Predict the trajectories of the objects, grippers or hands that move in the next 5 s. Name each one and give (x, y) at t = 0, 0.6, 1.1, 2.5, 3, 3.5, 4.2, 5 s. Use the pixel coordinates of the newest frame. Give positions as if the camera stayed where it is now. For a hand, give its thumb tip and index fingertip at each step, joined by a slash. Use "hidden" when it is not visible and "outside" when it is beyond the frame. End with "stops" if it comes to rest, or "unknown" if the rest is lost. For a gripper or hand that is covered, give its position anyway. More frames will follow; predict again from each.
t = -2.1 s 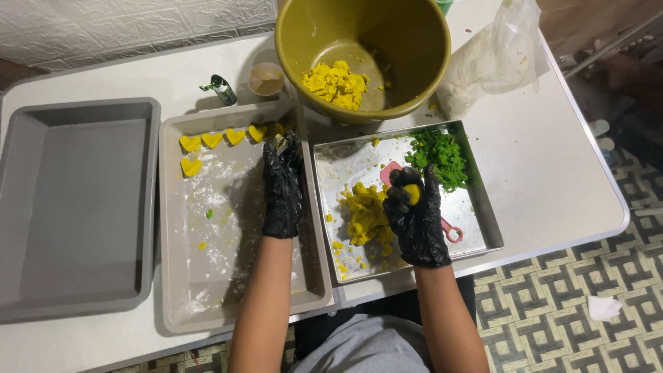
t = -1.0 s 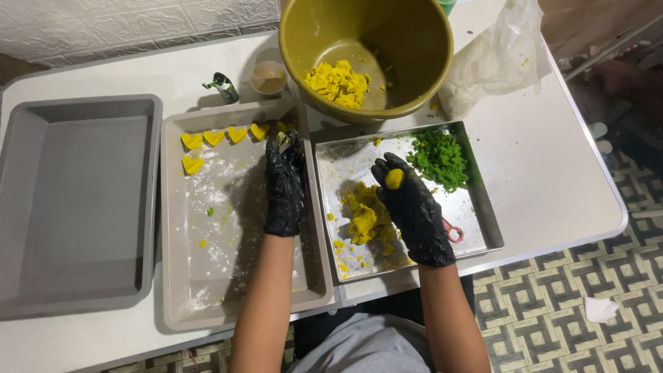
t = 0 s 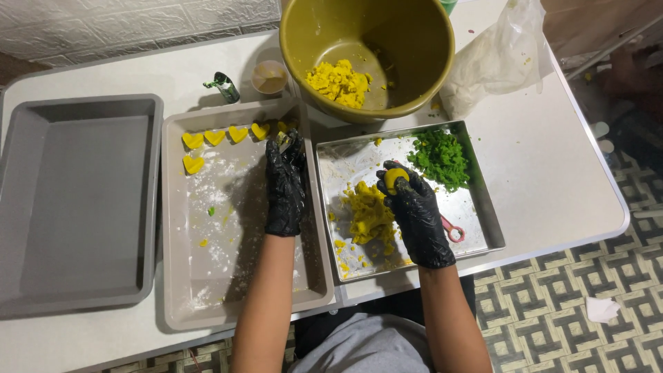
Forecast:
small piece of yellow dough: (396, 179) (394, 186) (395, 187) (371, 180) (369, 181) (370, 179) stops
heart-shaped metal cutter: (284, 142) (284, 142) (284, 142) (362, 181) (365, 182) (366, 181) stops
left hand: (271, 137)/(292, 130) (276, 139)/(290, 132) (276, 139)/(288, 132) (372, 195)/(362, 164) (374, 190)/(365, 162) (373, 188)/(366, 160) (370, 183)/(361, 160) (373, 182)/(366, 160)
right hand: (395, 180)/(391, 163) (402, 180)/(387, 166) (405, 177)/(388, 169) (397, 168)/(373, 161) (401, 171)/(370, 165) (401, 170)/(371, 163) (401, 167)/(372, 161) (403, 169)/(376, 160)

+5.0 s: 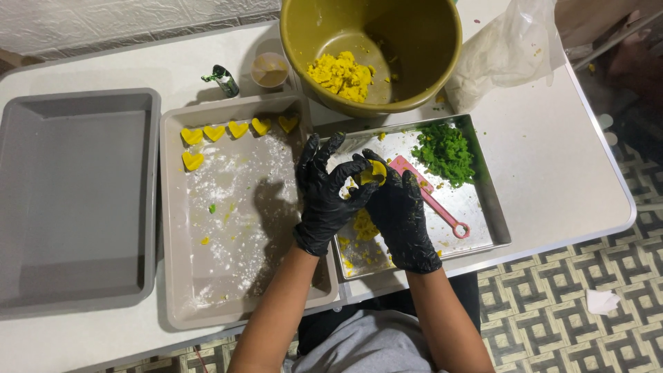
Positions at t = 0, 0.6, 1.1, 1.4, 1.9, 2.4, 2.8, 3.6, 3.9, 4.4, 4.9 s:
right hand: (406, 167)/(378, 158) (409, 167)/(378, 157) (405, 167)/(377, 156) (392, 174)/(375, 156) (407, 166)/(377, 155) (407, 166)/(380, 157) (406, 166)/(379, 156) (408, 170)/(381, 157) (407, 169)/(381, 156) (405, 170)/(381, 159) (399, 172)/(379, 160)

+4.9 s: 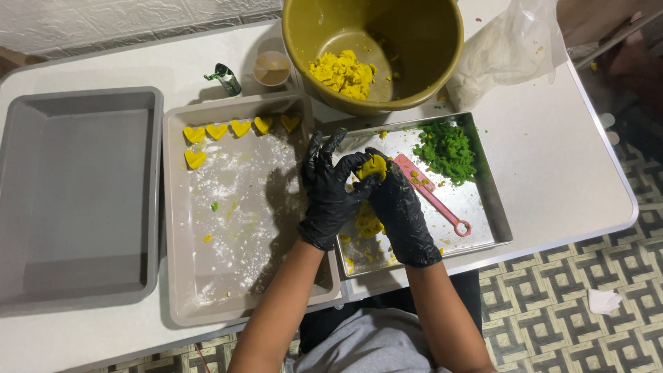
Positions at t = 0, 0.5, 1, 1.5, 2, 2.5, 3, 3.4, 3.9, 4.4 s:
small piece of yellow dough: (373, 168) (372, 168) (369, 169) (370, 170) (365, 171) (370, 176) (385, 183) (387, 182) (384, 180) (380, 179)
heart-shaped metal cutter: (370, 169) (370, 170) (367, 172) (367, 172) (364, 172) (371, 178) (375, 179) stops
left hand: (374, 172)/(367, 153) (375, 175)/(367, 155) (371, 182)/(363, 156) (369, 182)/(366, 157) (374, 180)/(365, 152) (381, 187)/(377, 161) (382, 185)/(377, 159) (389, 188)/(381, 161) (383, 186)/(379, 163) (375, 183)/(375, 162)
right hand: (400, 170)/(380, 158) (404, 171)/(385, 159) (409, 179)/(391, 167) (401, 179)/(386, 167) (369, 167)/(385, 141) (371, 179)/(374, 164) (372, 179)/(370, 165) (371, 179)/(372, 169) (366, 180)/(368, 169) (370, 189)/(373, 170)

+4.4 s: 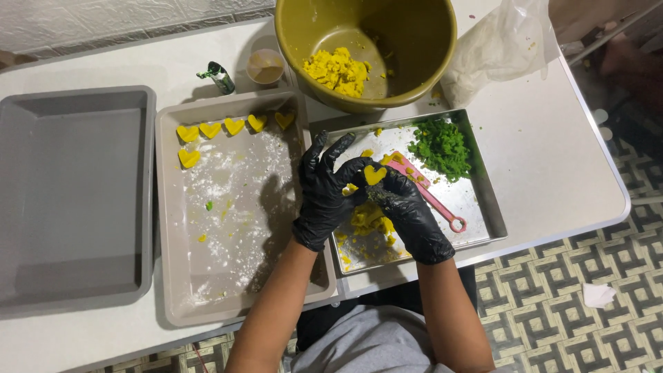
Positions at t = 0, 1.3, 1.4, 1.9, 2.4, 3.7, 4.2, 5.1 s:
small piece of yellow dough: (375, 175) (374, 177) (375, 179) (383, 184) (378, 179) (362, 166) (367, 172) (370, 170)
heart-shaped metal cutter: (375, 176) (375, 177) (376, 179) (383, 184) (377, 179) (362, 168) (367, 172) (370, 171)
left hand: (370, 180)/(370, 158) (375, 179)/(374, 158) (378, 180)/(378, 161) (380, 187)/(383, 167) (377, 183)/(373, 161) (371, 177)/(358, 150) (375, 181)/(368, 154) (375, 180)/(366, 154)
right hand: (365, 185)/(368, 166) (382, 172)/(381, 165) (388, 173)/(387, 167) (396, 168)/(393, 161) (403, 153)/(370, 149) (383, 179)/(389, 159) (381, 164)/(379, 150) (371, 168)/(375, 149)

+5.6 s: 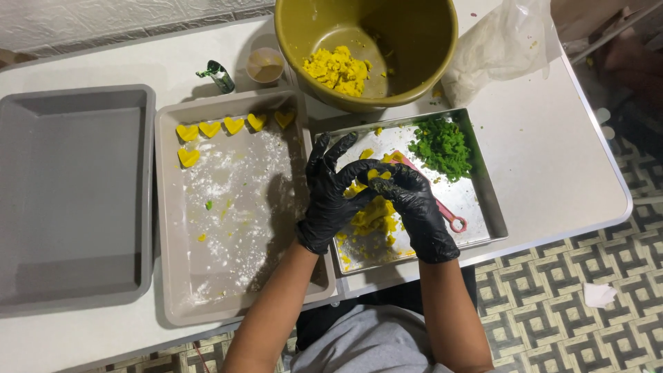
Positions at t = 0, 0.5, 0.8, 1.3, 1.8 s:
right hand: (363, 181)/(369, 163) (365, 184)/(373, 163) (378, 176)/(375, 165) (385, 170)/(377, 161) (372, 176)/(371, 162)

